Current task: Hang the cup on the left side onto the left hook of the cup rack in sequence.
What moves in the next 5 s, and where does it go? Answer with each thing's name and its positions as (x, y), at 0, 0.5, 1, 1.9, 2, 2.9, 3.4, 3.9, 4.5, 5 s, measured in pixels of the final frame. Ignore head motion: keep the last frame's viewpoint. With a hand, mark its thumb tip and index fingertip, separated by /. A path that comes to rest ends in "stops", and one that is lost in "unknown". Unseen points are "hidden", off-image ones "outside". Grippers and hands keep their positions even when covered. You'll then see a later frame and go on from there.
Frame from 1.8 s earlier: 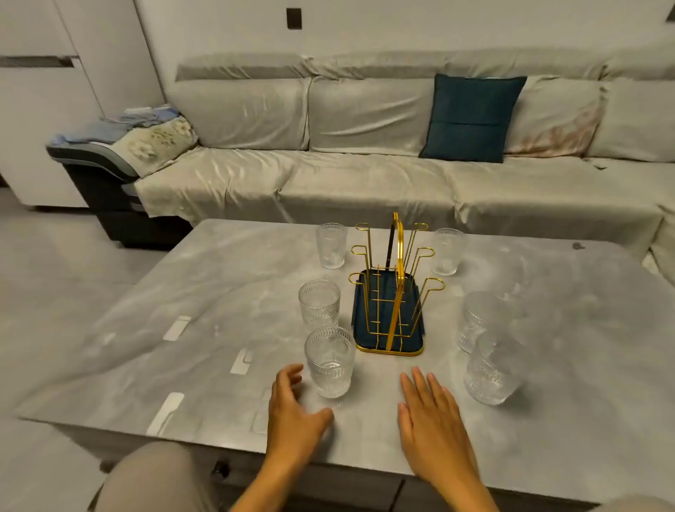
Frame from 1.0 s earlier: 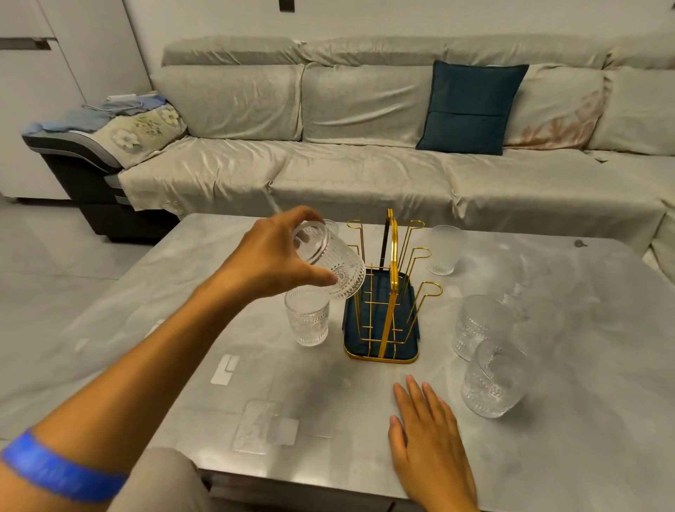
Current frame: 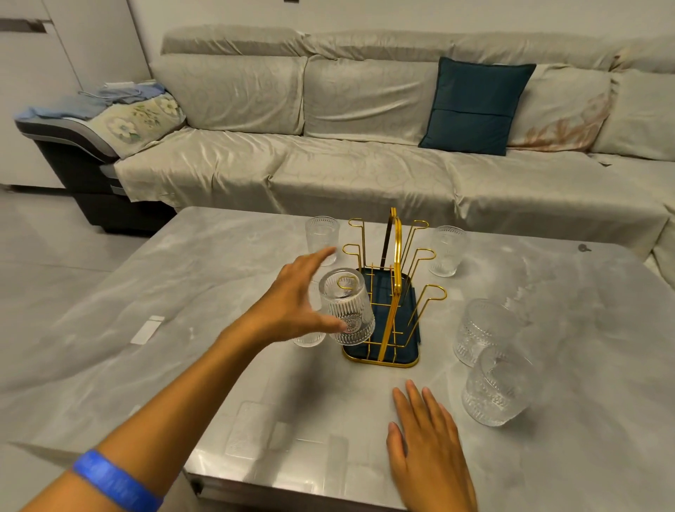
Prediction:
clear ribbed glass cup: (308, 335) (306, 309) (263, 259) (347, 244) (350, 252) (345, 260) stops
clear ribbed glass cup: (322, 236) (322, 236) (322, 236) (322, 236) (322, 236) (322, 236) (329, 228) (328, 192) (361, 209) (363, 234)
left hand: (345, 325)/(333, 248) (325, 337)/(298, 301) (275, 281)/(241, 248) (354, 254)/(341, 216) (356, 261)/(345, 223) (322, 264)/(309, 247) (327, 246)/(314, 237) (332, 203)/(307, 178) (364, 219)/(353, 185) (365, 243)/(361, 214)
right hand: (387, 416)/(398, 376) (386, 414)/(397, 373) (386, 415)/(397, 374) (392, 404)/(391, 417) (392, 406)/(391, 416) (386, 414)/(399, 388) (388, 416)/(401, 402) (382, 413)/(408, 365) (382, 409)/(401, 396) (390, 407)/(406, 394)

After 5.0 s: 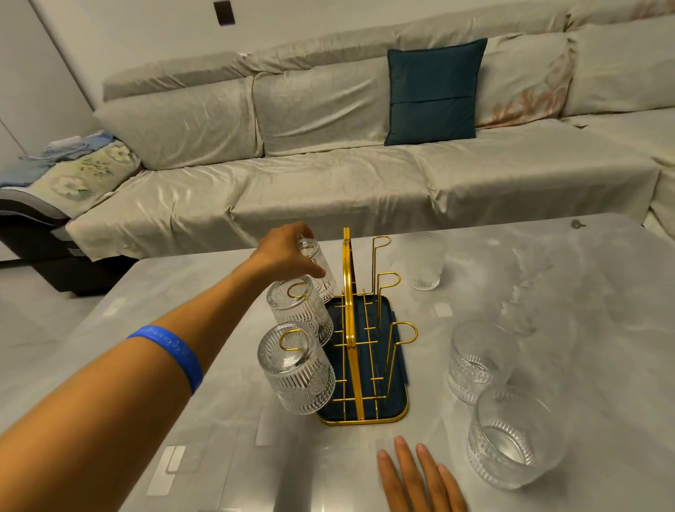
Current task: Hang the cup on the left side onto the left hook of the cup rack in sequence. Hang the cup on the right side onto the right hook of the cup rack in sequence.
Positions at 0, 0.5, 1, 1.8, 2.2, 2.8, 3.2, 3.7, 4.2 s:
clear ribbed glass cup: (514, 438) (514, 438) (512, 433) (435, 314) (409, 341) (407, 358) stops
clear ribbed glass cup: (481, 360) (481, 360) (481, 360) (481, 360) (481, 360) (482, 361) (483, 362) (477, 289) (402, 277)
left hand: (323, 275)/(313, 241) (259, 404)/(251, 387) (339, 480)/(318, 416) (346, 483)/(320, 417) (353, 486)/(320, 418) stops
right hand: (381, 482)/(401, 456) outside/(382, 482) (470, 469)/(521, 412) (416, 347)/(461, 270) (373, 339)/(401, 292) (380, 362)/(404, 316) (468, 393)/(504, 340) (464, 310)/(488, 262) (382, 285)/(398, 241)

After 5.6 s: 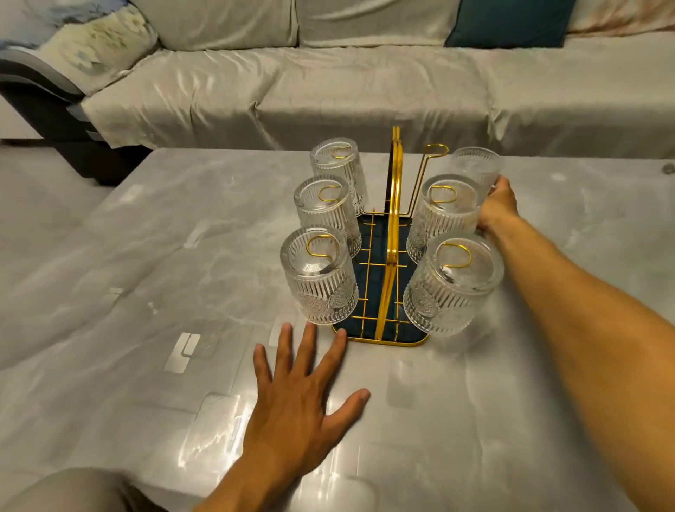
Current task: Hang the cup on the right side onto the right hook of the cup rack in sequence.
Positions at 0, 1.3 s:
clear ribbed glass cup: (475, 171) (440, 147)
left hand: (364, 391)/(342, 329) (366, 392)/(341, 347)
right hand: (457, 189)/(479, 178) (418, 152)/(452, 103)

